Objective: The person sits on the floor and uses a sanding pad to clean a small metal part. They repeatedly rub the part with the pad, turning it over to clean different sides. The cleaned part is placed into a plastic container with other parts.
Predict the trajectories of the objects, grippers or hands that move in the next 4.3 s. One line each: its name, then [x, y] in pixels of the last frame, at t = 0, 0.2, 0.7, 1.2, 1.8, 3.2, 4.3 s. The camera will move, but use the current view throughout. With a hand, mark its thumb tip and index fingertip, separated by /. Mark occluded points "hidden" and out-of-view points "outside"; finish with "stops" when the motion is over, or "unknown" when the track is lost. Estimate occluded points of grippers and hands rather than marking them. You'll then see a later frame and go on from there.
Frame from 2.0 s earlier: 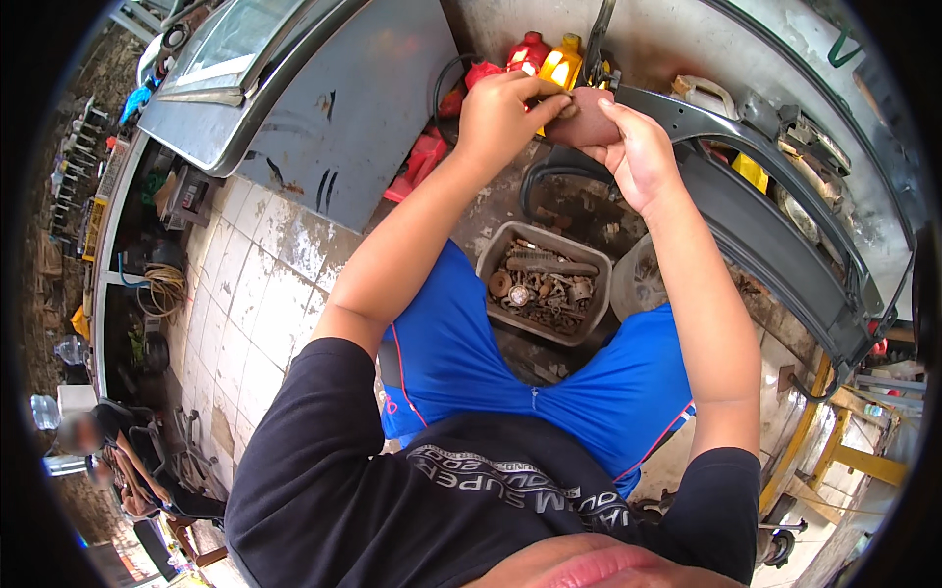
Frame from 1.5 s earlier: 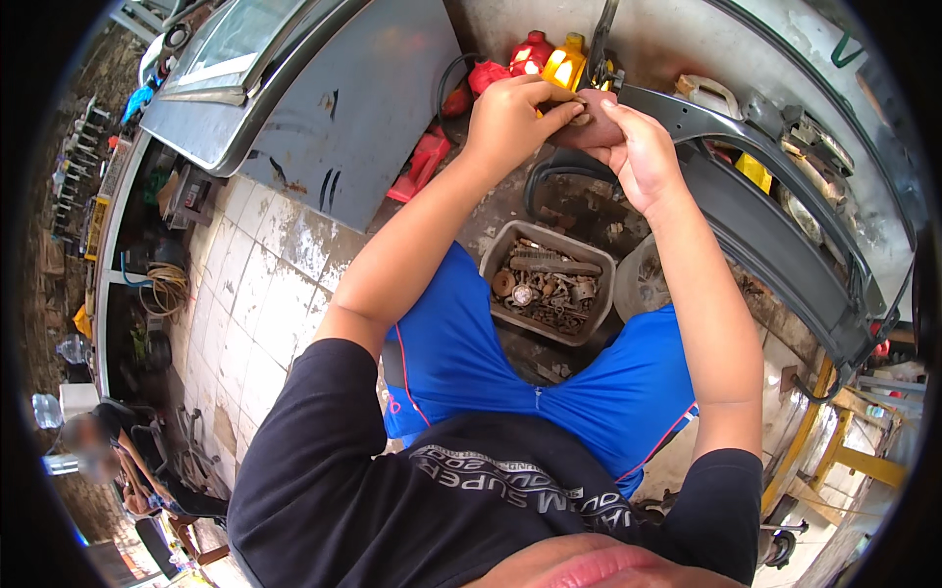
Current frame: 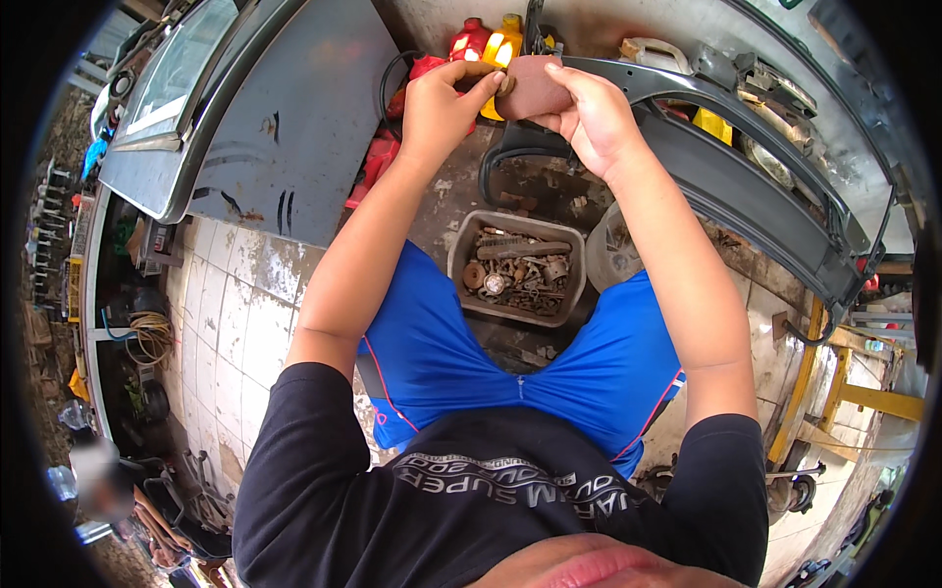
reddish-brown sanding pad: [534, 88] [528, 99] [522, 100] [522, 98] [531, 88] [524, 97] [520, 102]
right hand: [548, 68]/[523, 72] [543, 68]/[517, 73] [537, 72]/[512, 76] [530, 76]/[508, 81] [544, 69]/[518, 72] stops

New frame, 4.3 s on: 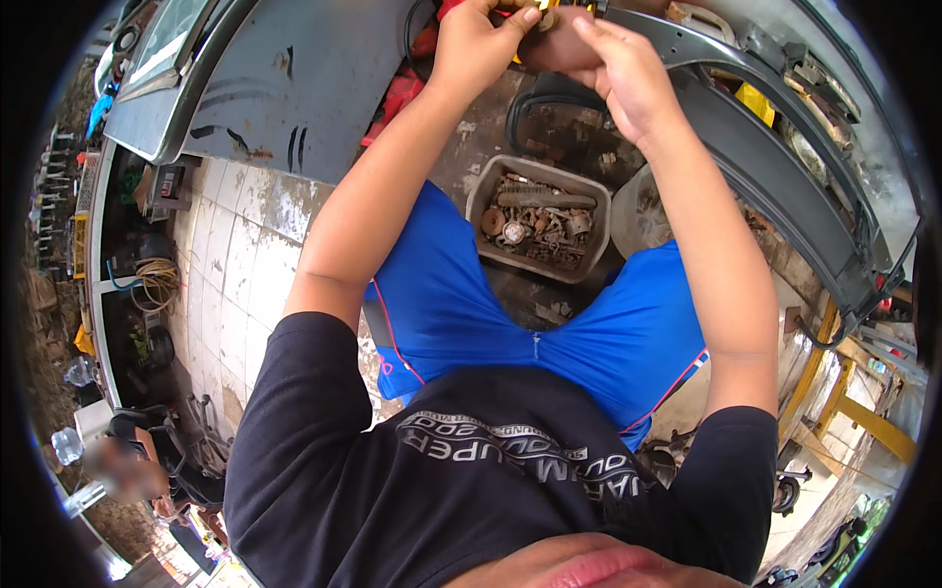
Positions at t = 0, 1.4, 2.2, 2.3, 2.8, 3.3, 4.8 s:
reddish-brown sanding pad: [561, 43] hidden [579, 15] [569, 35] outside [589, 3] [567, 19]
small round metal part: [543, 19] hidden [547, 16] [547, 21] [518, 2] [481, 3] [538, 24]
left hand: [531, 8]/[527, 8] [539, 2]/[538, 3] [537, 14]/[529, 8] [539, 16]/[530, 11] outside [485, 1]/outside [541, 29]/[535, 6]
right hand: [586, 10]/[556, 9] outside [592, 4]/[560, 4] [581, 13]/[552, 16] outside outside [574, 17]/[570, 24]

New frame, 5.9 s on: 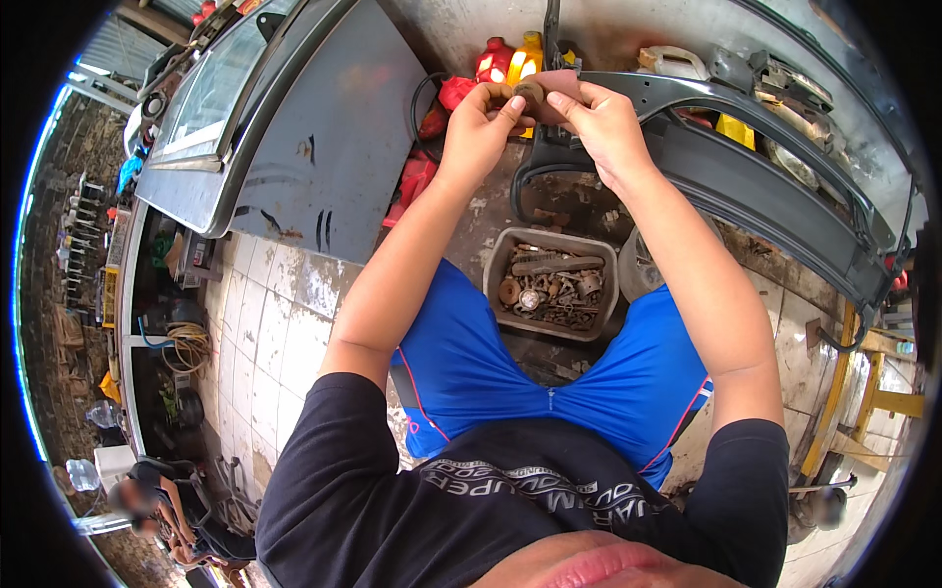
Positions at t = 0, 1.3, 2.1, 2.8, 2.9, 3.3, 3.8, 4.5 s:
reddish-brown sanding pad: [555, 93] [549, 88] [547, 84] [542, 92] [544, 88] [543, 105] [553, 107] [552, 124]

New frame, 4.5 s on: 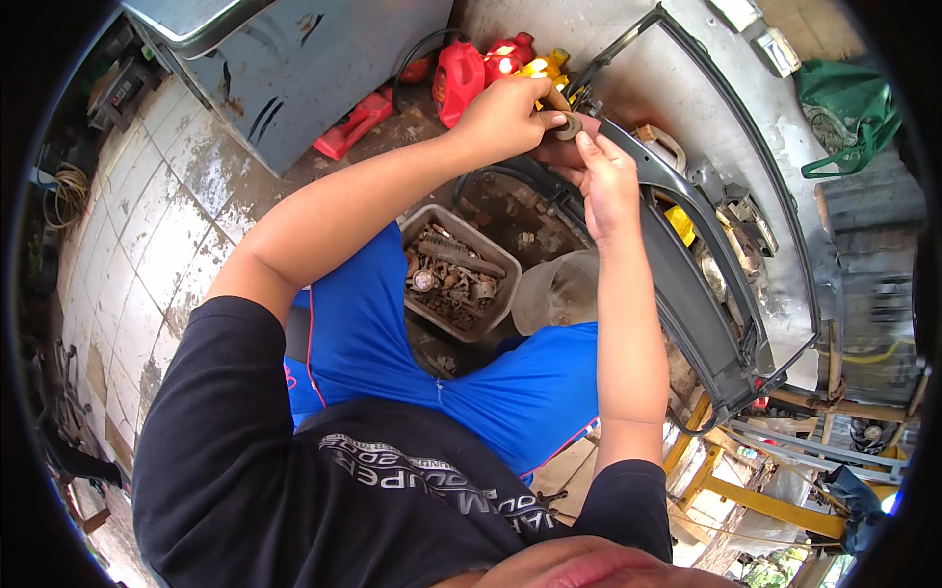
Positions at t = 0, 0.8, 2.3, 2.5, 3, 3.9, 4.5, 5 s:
reddish-brown sanding pad: [567, 146] [562, 143] [562, 133] [561, 126] [562, 121] [571, 110] stops
small round metal part: [567, 125] [565, 123] [539, 124] [537, 115] [539, 114] stops
left hand: [560, 117]/[555, 110] [557, 117]/[557, 109] [537, 116]/[535, 108] [533, 108]/[532, 103] stops
right hand: [588, 131]/[571, 121] [586, 132]/[568, 124] [579, 130]/[556, 127] [574, 123]/[553, 131] [571, 116]/[558, 133] [586, 113]/[562, 116] [581, 116]/[561, 125] [581, 116]/[559, 113]

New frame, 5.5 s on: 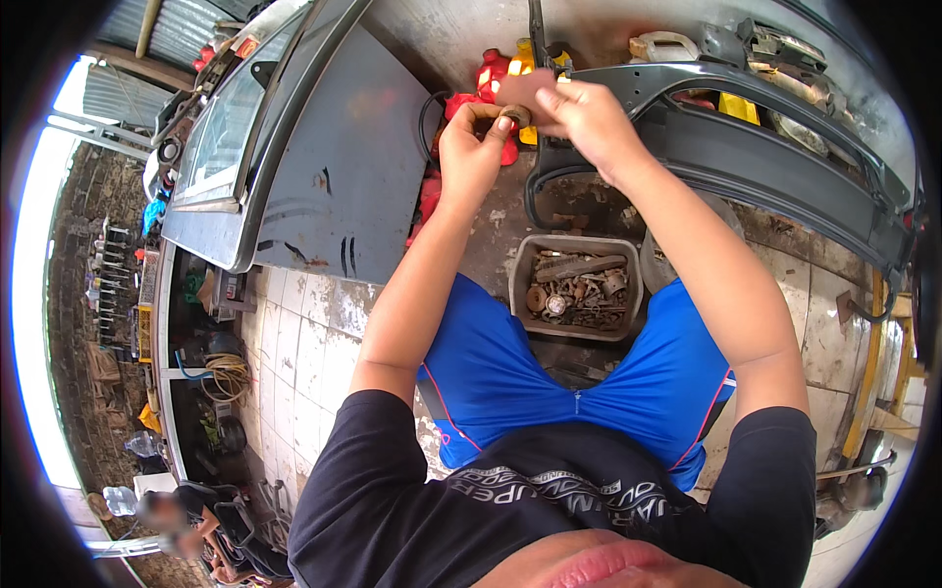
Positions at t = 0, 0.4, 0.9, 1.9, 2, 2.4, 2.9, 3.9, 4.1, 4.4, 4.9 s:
reddish-brown sanding pad: [525, 94] [534, 113] [531, 110] [535, 100] [537, 111] [529, 98] [541, 76] [551, 101] [549, 101] [542, 112] [535, 124]
left hand: [510, 118]/[505, 113] [511, 118]/[508, 114] [510, 118]/[506, 112] [514, 119]/[510, 113] [512, 117]/[508, 112] [511, 116]/[506, 111] [509, 117]/[502, 111] [531, 125]/[519, 121] [527, 122]/[515, 119] [522, 119]/[511, 116] [517, 119]/[508, 115]
right hand: [542, 89]/[529, 98] [534, 105]/[531, 119] [536, 101]/[541, 124] [537, 101]/[532, 112] [535, 104]/[531, 115] [537, 103]/[539, 116] [557, 75]/[542, 81] [537, 113]/[535, 106] [540, 107]/[534, 103] [538, 114]/[533, 118] [549, 132]/[555, 137]

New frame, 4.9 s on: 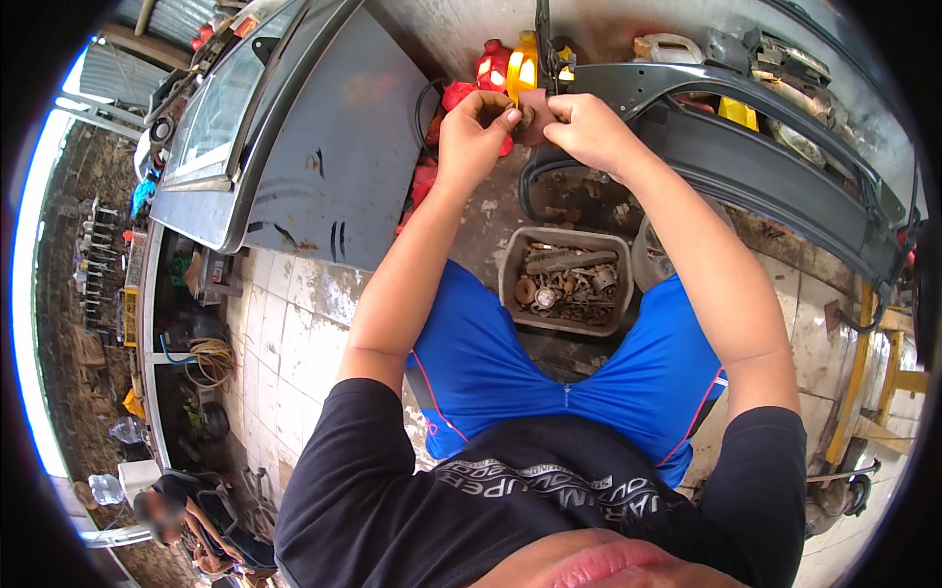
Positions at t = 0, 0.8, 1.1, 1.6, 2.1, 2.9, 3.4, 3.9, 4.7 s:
reddish-brown sanding pad: [537, 115] [547, 95] [545, 99] [539, 101] [536, 99] [534, 106] [562, 80] [550, 72] [539, 74]
small round metal part: [523, 115] [526, 105] [525, 107] [523, 109] [520, 110] [521, 113] [531, 101] [511, 88] [512, 88]
left hand: [519, 109]/[510, 104] [527, 107]/[520, 101] [522, 107]/[518, 101] [516, 107]/[514, 103] [512, 107]/[511, 103] [520, 111]/[518, 102] [540, 116]/[522, 88] [513, 103]/[510, 76] [514, 104]/[503, 70]
right hand: [551, 124]/[556, 129] [542, 101]/[546, 107] [545, 101]/[541, 103] [540, 109]/[541, 113] [538, 106]/[540, 115] [533, 105]/[521, 107] [546, 89]/[546, 78] [544, 85]/[531, 77] [536, 95]/[531, 87]

